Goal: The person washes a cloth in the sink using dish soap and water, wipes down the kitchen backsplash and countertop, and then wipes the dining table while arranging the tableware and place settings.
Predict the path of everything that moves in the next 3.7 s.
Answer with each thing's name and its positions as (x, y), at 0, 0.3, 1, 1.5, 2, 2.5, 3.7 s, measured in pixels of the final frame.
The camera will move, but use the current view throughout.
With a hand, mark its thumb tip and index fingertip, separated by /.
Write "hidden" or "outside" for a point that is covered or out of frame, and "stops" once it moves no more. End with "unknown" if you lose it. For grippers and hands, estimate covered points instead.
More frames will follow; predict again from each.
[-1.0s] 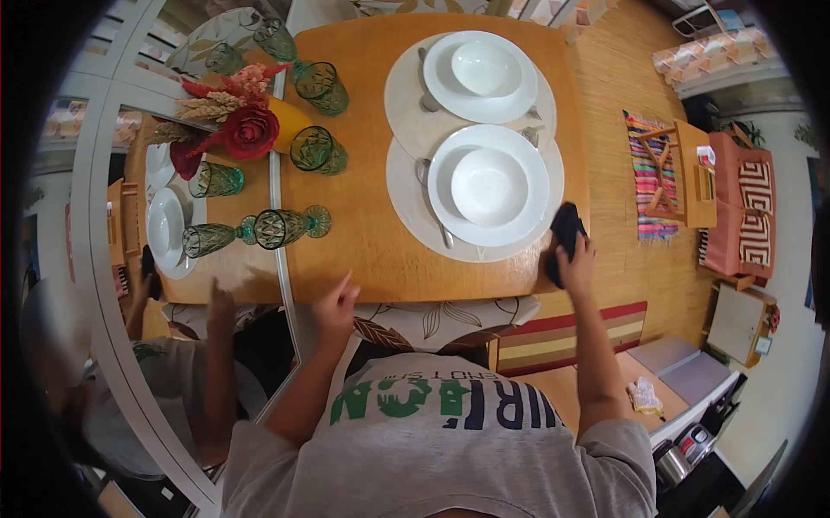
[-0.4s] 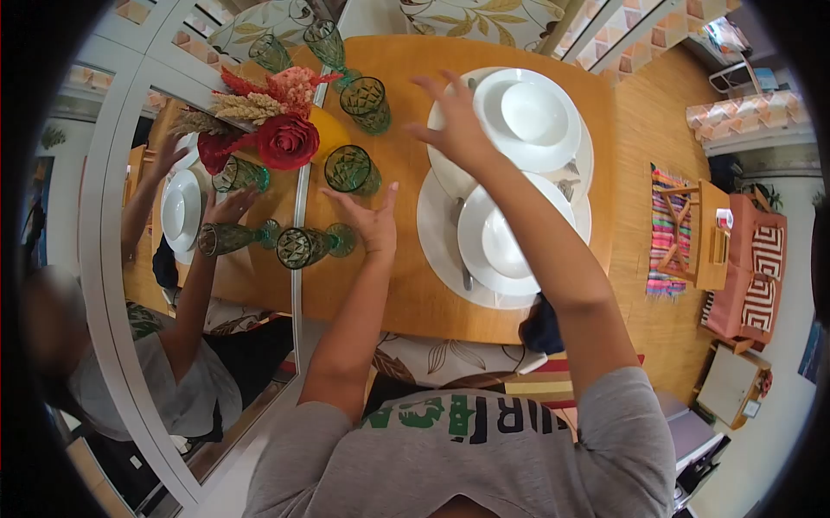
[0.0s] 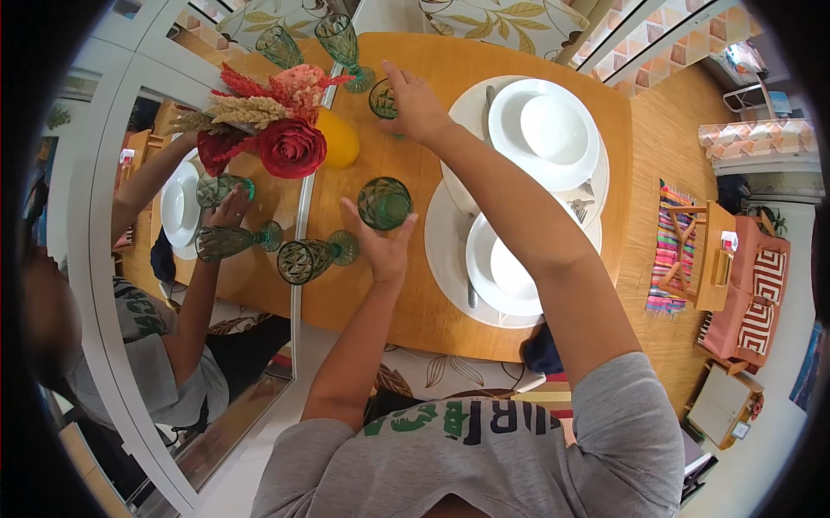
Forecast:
dark navy cloth: (541, 351) (541, 351) (620, 308) (568, 337) (568, 337) (599, 285) (631, 156)
left hand: (414, 216)/(345, 199) (416, 232)/(351, 211) (462, 299)/(466, 271) (458, 266)/(458, 240) (454, 279)/(455, 251) (480, 334)/(492, 322) (491, 329)/(504, 322)
right hand: (380, 127)/(385, 65) (464, 152)/(487, 107) (614, 310)/(629, 305) (601, 287)/(604, 282) (578, 277)/(579, 275) (623, 256)/(628, 247) (557, 312)/(554, 318)

